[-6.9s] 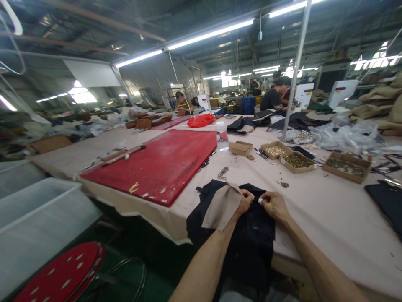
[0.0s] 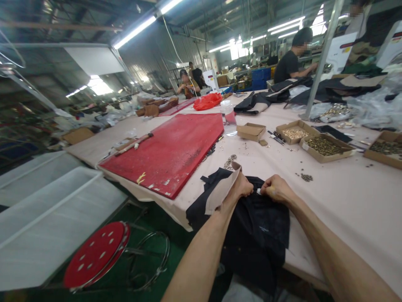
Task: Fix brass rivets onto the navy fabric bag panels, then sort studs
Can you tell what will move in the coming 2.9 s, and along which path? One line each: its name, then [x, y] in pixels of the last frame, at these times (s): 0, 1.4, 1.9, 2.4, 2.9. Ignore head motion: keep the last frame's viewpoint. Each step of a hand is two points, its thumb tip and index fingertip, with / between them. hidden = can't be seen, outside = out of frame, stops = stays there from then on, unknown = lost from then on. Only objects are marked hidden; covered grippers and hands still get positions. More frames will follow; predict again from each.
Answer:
navy fabric bag panel with beige pocket: [244, 223] [233, 221] [233, 217] [228, 212] [235, 226]
left hand: [255, 193]/[253, 191] [253, 185]/[249, 188] [248, 191]/[246, 194] [246, 185]/[244, 187] [249, 193]/[249, 196]
right hand: [263, 193]/[263, 194] [315, 181]/[312, 178] [308, 179]/[306, 179] [303, 177]/[303, 177] [274, 189]/[274, 189]

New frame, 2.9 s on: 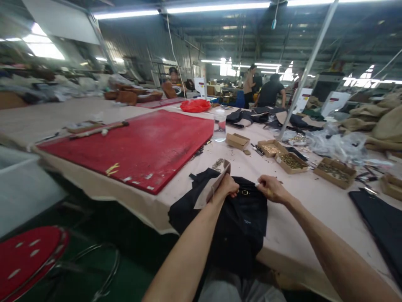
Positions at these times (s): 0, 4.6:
navy fabric bag panel with beige pocket: [226, 220] [232, 251]
left hand: [240, 191]/[240, 193] [177, 268]/[175, 256]
right hand: [262, 187]/[262, 187] [256, 210]/[254, 210]

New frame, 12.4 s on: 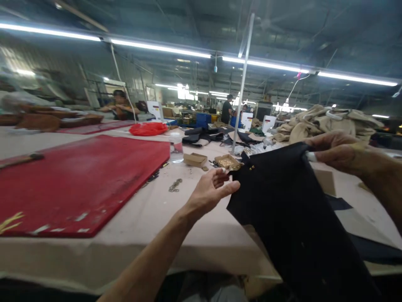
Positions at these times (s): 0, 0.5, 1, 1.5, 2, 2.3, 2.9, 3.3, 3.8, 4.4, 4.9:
navy fabric bag panel with beige pocket: [295, 218] [256, 231] [250, 231] [247, 214] [224, 196] [223, 194] [203, 205] [187, 214] [184, 214] [181, 219] [186, 221]
left hand: [239, 190]/[231, 176] [207, 221]/[202, 227] unknown
right hand: [318, 158]/[307, 153] [265, 174]/[256, 171] [254, 172]/[249, 168] [239, 162]/[239, 159] [273, 181]/[273, 182] [254, 221]/[248, 222] [235, 240]/[226, 241] [230, 231]/[221, 218] [216, 220]/[221, 200] [210, 229]/[219, 196] [216, 226]/[217, 202]

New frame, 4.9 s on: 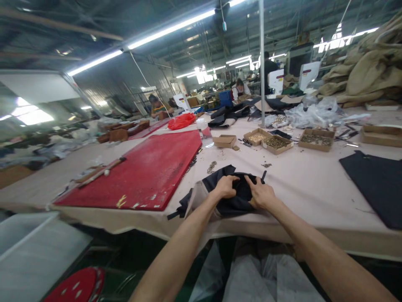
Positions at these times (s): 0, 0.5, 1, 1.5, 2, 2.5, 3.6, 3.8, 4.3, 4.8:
navy fabric bag panel with beige pocket: [220, 195] [220, 196] [221, 198] [221, 195] [220, 195] [220, 194] [216, 195] [215, 196] [214, 196] [214, 200]
left hand: [233, 190]/[240, 179] [232, 201]/[239, 191] [237, 201]/[242, 192] [242, 195]/[241, 193] [245, 193]/[242, 192] [246, 192]/[240, 188] [239, 193]/[243, 192] [239, 193]/[242, 192] [238, 193]/[241, 192] [236, 195]/[241, 192]
right hand: [249, 198]/[247, 175] [265, 190]/[268, 195] [258, 198]/[251, 194] [254, 196]/[252, 194] [253, 194]/[254, 195] [253, 193]/[255, 192] [269, 165]/[268, 163] [269, 163]/[269, 162] [267, 164]/[269, 166] [265, 166]/[267, 167]

